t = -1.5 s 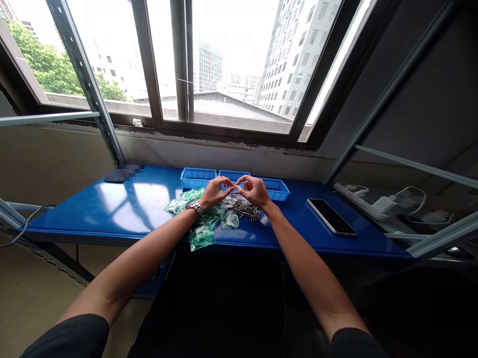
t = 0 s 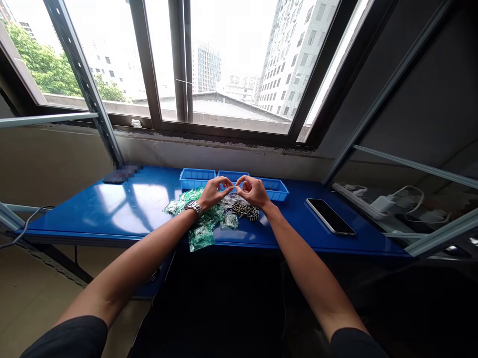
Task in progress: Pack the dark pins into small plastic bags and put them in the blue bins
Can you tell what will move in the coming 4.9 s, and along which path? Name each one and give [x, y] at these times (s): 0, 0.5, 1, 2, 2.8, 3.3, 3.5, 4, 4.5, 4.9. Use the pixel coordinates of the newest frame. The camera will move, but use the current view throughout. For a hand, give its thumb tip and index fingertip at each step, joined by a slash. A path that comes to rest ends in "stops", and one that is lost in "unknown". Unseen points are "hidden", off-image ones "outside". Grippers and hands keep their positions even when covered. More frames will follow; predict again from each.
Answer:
small dark pin: [235, 187] [235, 186] [236, 188] [236, 189] [260, 179] hidden hidden hidden hidden hidden
small dark pin: hidden hidden hidden hidden hidden hidden hidden [246, 210] [234, 180] [234, 182]
left hand: [237, 187]/[233, 189] [236, 185]/[233, 187] [237, 188]/[234, 191] [238, 191]/[235, 193] [234, 184]/[233, 189] [232, 185]/[232, 190] [232, 186]/[232, 191] [232, 186]/[232, 191] [225, 179]/[227, 177] [232, 183]/[231, 183]
right hand: [236, 189]/[237, 188] [235, 190]/[236, 189] [236, 189]/[237, 188] [235, 189]/[237, 188] [259, 179]/[260, 179] [245, 191]/[247, 194] [245, 202]/[248, 205] [246, 209]/[249, 212] [234, 179]/[237, 181] [235, 182]/[238, 184]

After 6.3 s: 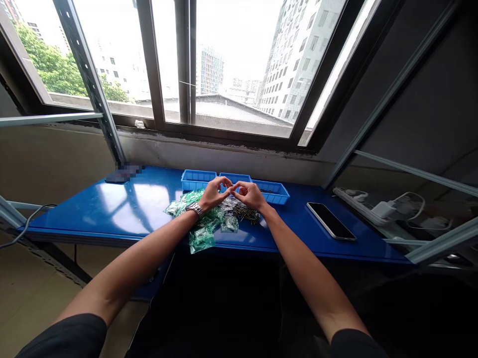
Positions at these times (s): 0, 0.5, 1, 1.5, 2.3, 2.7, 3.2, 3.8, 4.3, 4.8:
small dark pin: [232, 189] [234, 187] [233, 190] [235, 187] [235, 185] [234, 186] [234, 186] [233, 189] [261, 181] hidden
right hand: [231, 193]/[233, 193] [234, 187]/[237, 189] [231, 193]/[234, 193] [235, 187]/[237, 188] [235, 187]/[237, 188] [235, 187]/[237, 188] [235, 187]/[237, 189] [234, 192]/[236, 192] [261, 181]/[264, 187] [258, 210]/[261, 212]

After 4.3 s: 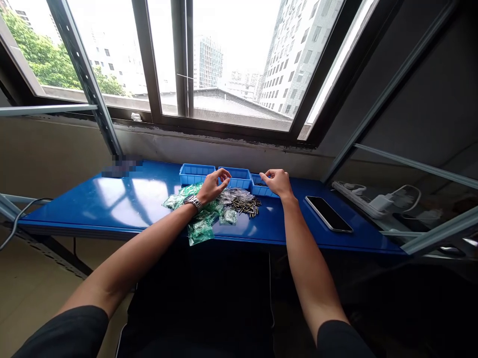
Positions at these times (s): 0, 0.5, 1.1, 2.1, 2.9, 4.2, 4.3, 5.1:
small dark pin: hidden hidden [258, 199] [233, 176] [230, 180] stops
right hand: [260, 175]/[263, 181] [257, 203]/[260, 206] [259, 198]/[260, 200] [234, 176]/[236, 178] [228, 183]/[231, 184] [230, 181]/[233, 182] [231, 179]/[234, 180] [229, 182]/[232, 183]

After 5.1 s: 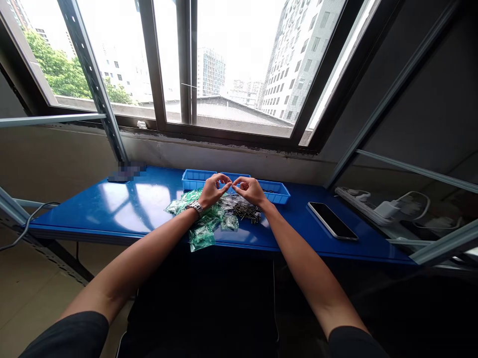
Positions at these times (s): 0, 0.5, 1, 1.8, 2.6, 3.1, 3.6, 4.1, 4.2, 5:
small dark pin: [232, 184] [234, 183] [232, 183] [231, 186] [263, 180] hidden hidden hidden hidden hidden
small dark pin: hidden hidden hidden hidden hidden hidden hidden [235, 210] [234, 210] [233, 179]
right hand: [231, 188]/[233, 188] [233, 184]/[236, 185] [232, 186]/[234, 188] [230, 189]/[232, 190] [265, 178]/[265, 178] [244, 201]/[246, 204] [238, 211]/[240, 211] [237, 209]/[237, 210] [237, 209]/[237, 210] [233, 176]/[235, 178]

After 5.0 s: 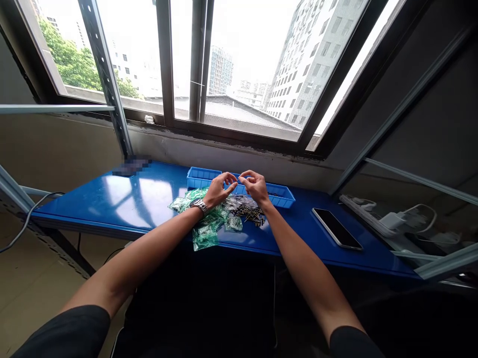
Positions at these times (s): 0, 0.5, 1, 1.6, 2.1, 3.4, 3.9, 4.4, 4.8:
right hand: [239, 176]/[240, 179] [238, 181]/[240, 185] [239, 182]/[240, 185] [239, 182]/[241, 185] [239, 183]/[241, 185] [240, 183]/[241, 185] [236, 187]/[237, 188] [239, 183]/[241, 185] [235, 187]/[237, 189]

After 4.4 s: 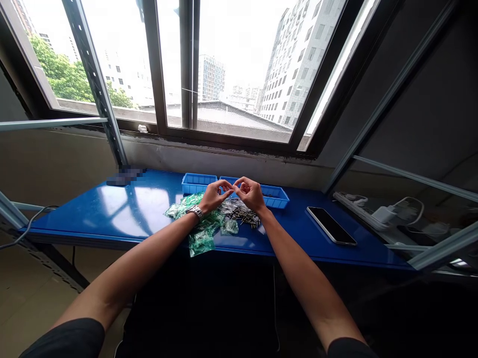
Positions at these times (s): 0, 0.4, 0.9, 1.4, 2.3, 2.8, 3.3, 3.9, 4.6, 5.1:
small dark pin: [233, 189] [231, 189] [234, 189] [231, 189] [264, 181] hidden hidden hidden hidden hidden
right hand: [233, 187]/[235, 189] [229, 191]/[232, 193] [233, 187]/[235, 189] [229, 191]/[231, 192] [264, 179]/[263, 181] [247, 188]/[249, 192] [255, 210]/[259, 215] [254, 220]/[258, 223] [255, 219]/[258, 224] [254, 213]/[256, 217]

